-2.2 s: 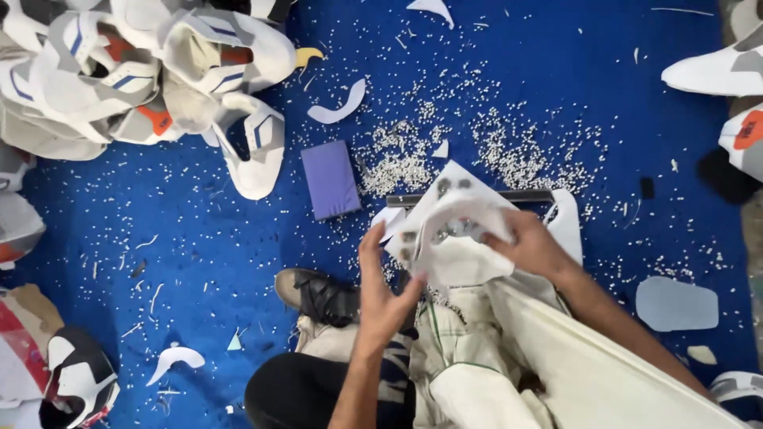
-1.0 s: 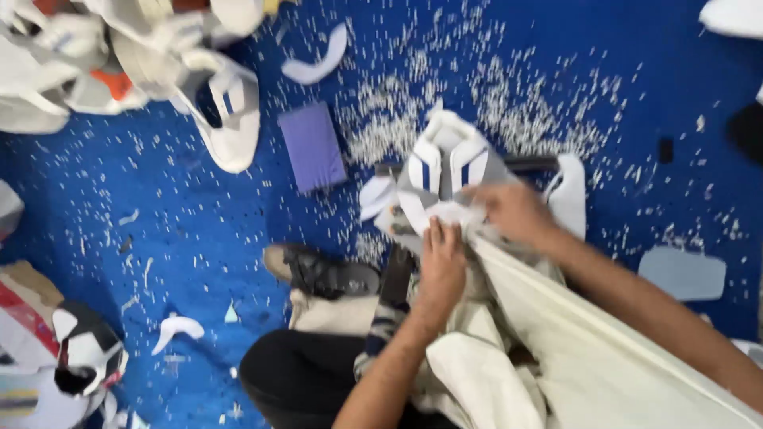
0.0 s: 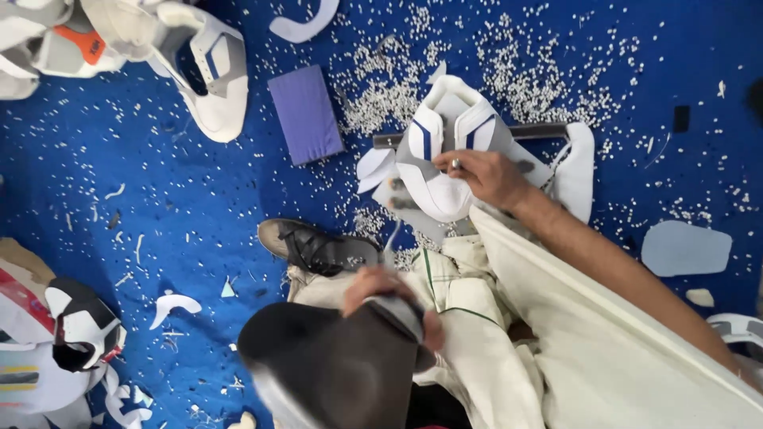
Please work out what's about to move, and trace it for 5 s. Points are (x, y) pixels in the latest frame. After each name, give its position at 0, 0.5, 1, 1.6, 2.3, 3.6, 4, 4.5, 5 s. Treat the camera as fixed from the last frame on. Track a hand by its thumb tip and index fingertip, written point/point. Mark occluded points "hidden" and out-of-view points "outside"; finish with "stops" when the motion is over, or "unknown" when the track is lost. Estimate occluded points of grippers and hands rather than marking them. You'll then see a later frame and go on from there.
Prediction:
flat metal bar with wrapped handle: (352, 357) (383, 231) (430, 209) (417, 199) (359, 331) (302, 347) (406, 220) (396, 274) (359, 358)
thin metal hole punch: (455, 164) (460, 132) (468, 141) (472, 103) (465, 119) (431, 142) (438, 149) (428, 155) (434, 145)
left hand: (436, 304)/(385, 273) (427, 277)/(397, 264) (443, 256)/(420, 247) (443, 255)/(415, 243) (424, 263)/(402, 258) (413, 345)/(353, 319) (425, 265)/(404, 255) (419, 271)/(396, 260) (420, 282)/(394, 269)
right hand: (449, 172)/(438, 158) (454, 135)/(451, 141) (464, 141)/(459, 140) (461, 111)/(454, 121) (462, 120)/(453, 123) (427, 147)/(423, 151) (439, 161)/(429, 157) (433, 157)/(423, 156) (432, 146)/(427, 148)

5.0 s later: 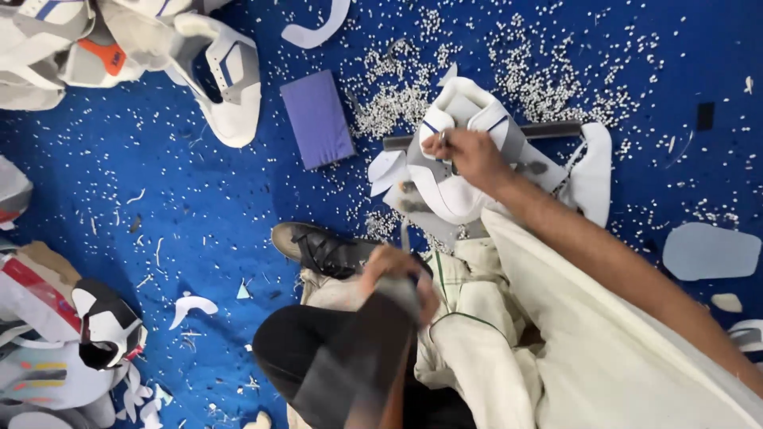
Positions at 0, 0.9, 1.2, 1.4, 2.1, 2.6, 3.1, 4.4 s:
white and grey shoe upper with blue stripes: (465, 148) (465, 148) (465, 148) (465, 148) (465, 148) outside hidden hidden
flat metal bar with wrapped handle: (364, 352) (347, 267) (424, 191) (373, 221) (390, 289) (413, 261) stops
thin metal hole punch: (444, 142) (452, 107) (451, 125) (450, 101) (527, 86) (550, 130) (557, 175) hidden
white square cutting board: (465, 185) (465, 185) (465, 185) (465, 185) (465, 185) (470, 175) (477, 162) (468, 158)
left hand: (426, 278)/(400, 265) (435, 270)/(396, 257) (438, 240)/(414, 221) (427, 269)/(395, 254) (392, 305)/(361, 294) (306, 63)/(286, 36) (420, 175)/(404, 149) (388, 204)/(375, 176)
right hand: (441, 143)/(436, 145) (448, 103)/(441, 106) (450, 130)/(439, 128) (448, 89)/(443, 96) (530, 80)/(517, 77) (536, 134)/(529, 123) (543, 173)/(543, 151) outside

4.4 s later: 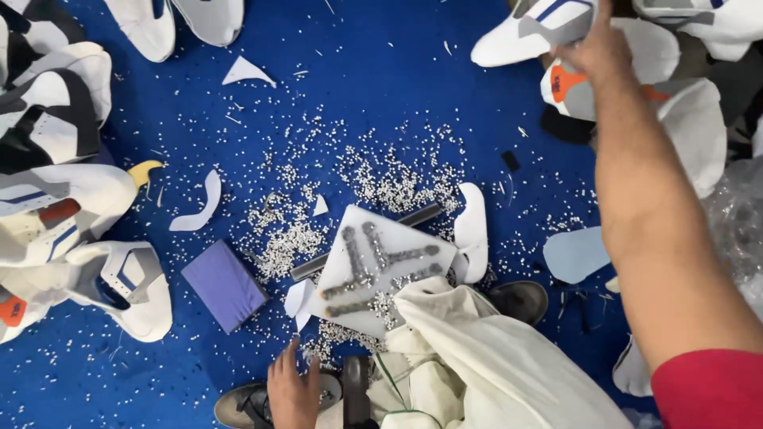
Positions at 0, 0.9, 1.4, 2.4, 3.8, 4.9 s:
flat metal bar with wrapped handle: (356, 391) (356, 391) (356, 391) (356, 391) (356, 391) (347, 419)
thin metal hole punch: hidden hidden hidden (383, 202) hidden (369, 253)
white and grey shoe upper with blue stripes: (602, 74) (328, 118) (328, 118) (307, 200) (338, 262) (341, 271)
white and grey shoe upper with orange heel: hidden (572, 156) (536, 274) stops
white and grey shoe upper with blue stripes: (539, 29) (539, 29) (471, 57) (453, 198) stops
left hand: (314, 357)/(290, 338) (334, 365)/(325, 347) (337, 371)/(328, 352) (315, 363)/(307, 342) (344, 308)/(352, 282) outside/(336, 416)
right hand: (558, 42)/(592, 2) (536, 178)/(543, 160) (482, 100)/(492, 75) (369, 220)/(365, 213) (406, 275)/(371, 261) (365, 260)/(364, 261)

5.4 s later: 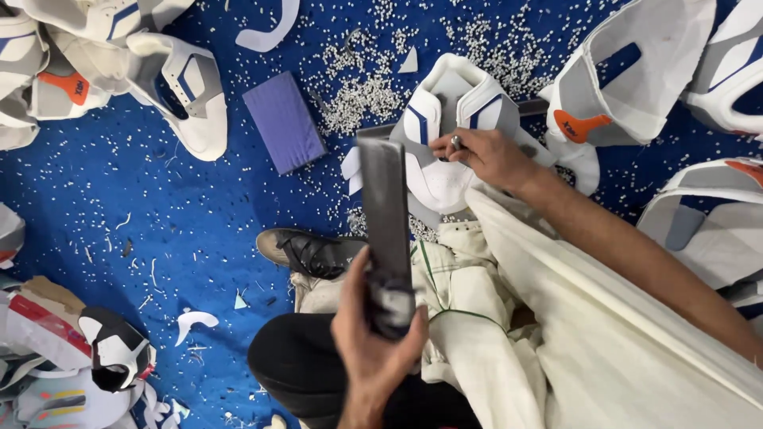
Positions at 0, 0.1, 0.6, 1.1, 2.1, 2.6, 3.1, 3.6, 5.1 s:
flat metal bar with wrapped handle: (386, 238) (325, 308) (414, 219) (426, 246) (413, 261) (373, 348) (400, 226) (441, 190) (400, 257)
thin metal hole punch: (454, 145) (455, 150) (479, 121) (457, 153) (456, 126) (467, 104) (475, 89) (490, 87) (424, 152)
left hand: (421, 310)/(368, 255) (423, 332)/(355, 276) (439, 265)/(417, 260) (448, 263)/(429, 250) (442, 242)/(413, 227) (446, 259)/(409, 245) (440, 275)/(410, 263) (451, 235)/(428, 225) (429, 259)/(404, 248)
right hand: (452, 152)/(449, 149) (453, 159)/(442, 150) (469, 123)/(467, 133) (459, 153)/(445, 146) (454, 131)/(445, 126) (465, 108)/(459, 110) (474, 79)/(469, 88) (491, 81)/(481, 84) (431, 151)/(416, 143)

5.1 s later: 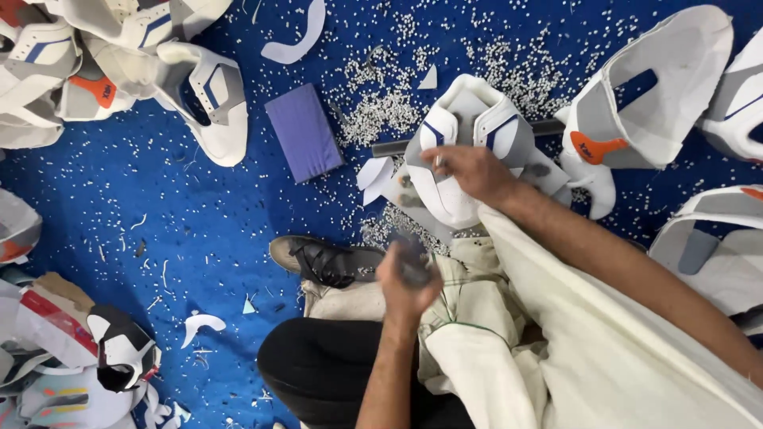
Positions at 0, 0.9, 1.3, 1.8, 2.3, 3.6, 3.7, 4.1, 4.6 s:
flat metal bar with wrapped handle: (411, 262) (346, 319) (385, 220) (405, 214) (405, 226) (374, 294) stops
thin metal hole punch: (438, 162) (445, 119) (457, 108) (457, 96) (468, 101) hidden hidden hidden hidden
white and grey shoe upper with blue stripes: (644, 92) (644, 92) (644, 92) (644, 92) (644, 92) (435, 154) (450, 94) (447, 138) (449, 146)
left hand: (438, 267)/(414, 255) (422, 276)/(420, 262) (435, 259)/(406, 247) (436, 260)/(411, 250) (424, 266)/(407, 258) (400, 127)/(396, 114) (408, 86)/(407, 64) (426, 215)/(437, 188) (451, 235)/(457, 205)
right hand: (444, 162)/(430, 153) (441, 123)/(434, 124) (452, 106)/(447, 108) (453, 98)/(448, 102) (474, 107)/(469, 112) (471, 145)/(490, 91) (469, 98)/(476, 41) (498, 179)/(465, 156) (485, 167)/(476, 157)

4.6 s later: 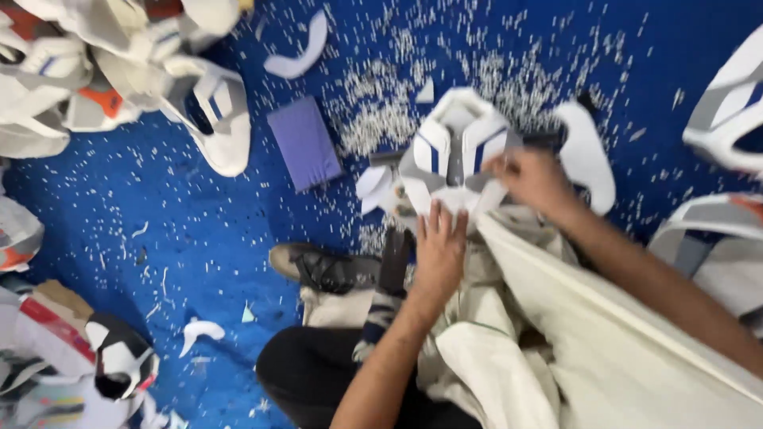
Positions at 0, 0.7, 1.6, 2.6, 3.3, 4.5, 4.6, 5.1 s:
flat metal bar with wrapped handle: (385, 298) (394, 288) (409, 235) (443, 233) (432, 206) (409, 228) (393, 239) (363, 351)
thin metal hole punch: hidden (470, 154) (469, 154) (465, 174) (481, 121) (498, 110) (458, 151) (435, 181)
left hand: (458, 246)/(465, 216) (411, 323)/(380, 295) (435, 288)/(410, 282) (453, 265)/(427, 246) (453, 262)/(428, 245) (433, 276)/(410, 264) (427, 291)/(404, 283) (428, 294)/(404, 281)
right hand: (494, 179)/(485, 169) (465, 165)/(463, 166) (466, 149)/(461, 156) (468, 168)/(457, 164) (476, 125)/(470, 133) (497, 102)/(490, 109) (457, 150)/(453, 150) (440, 183)/(430, 182)

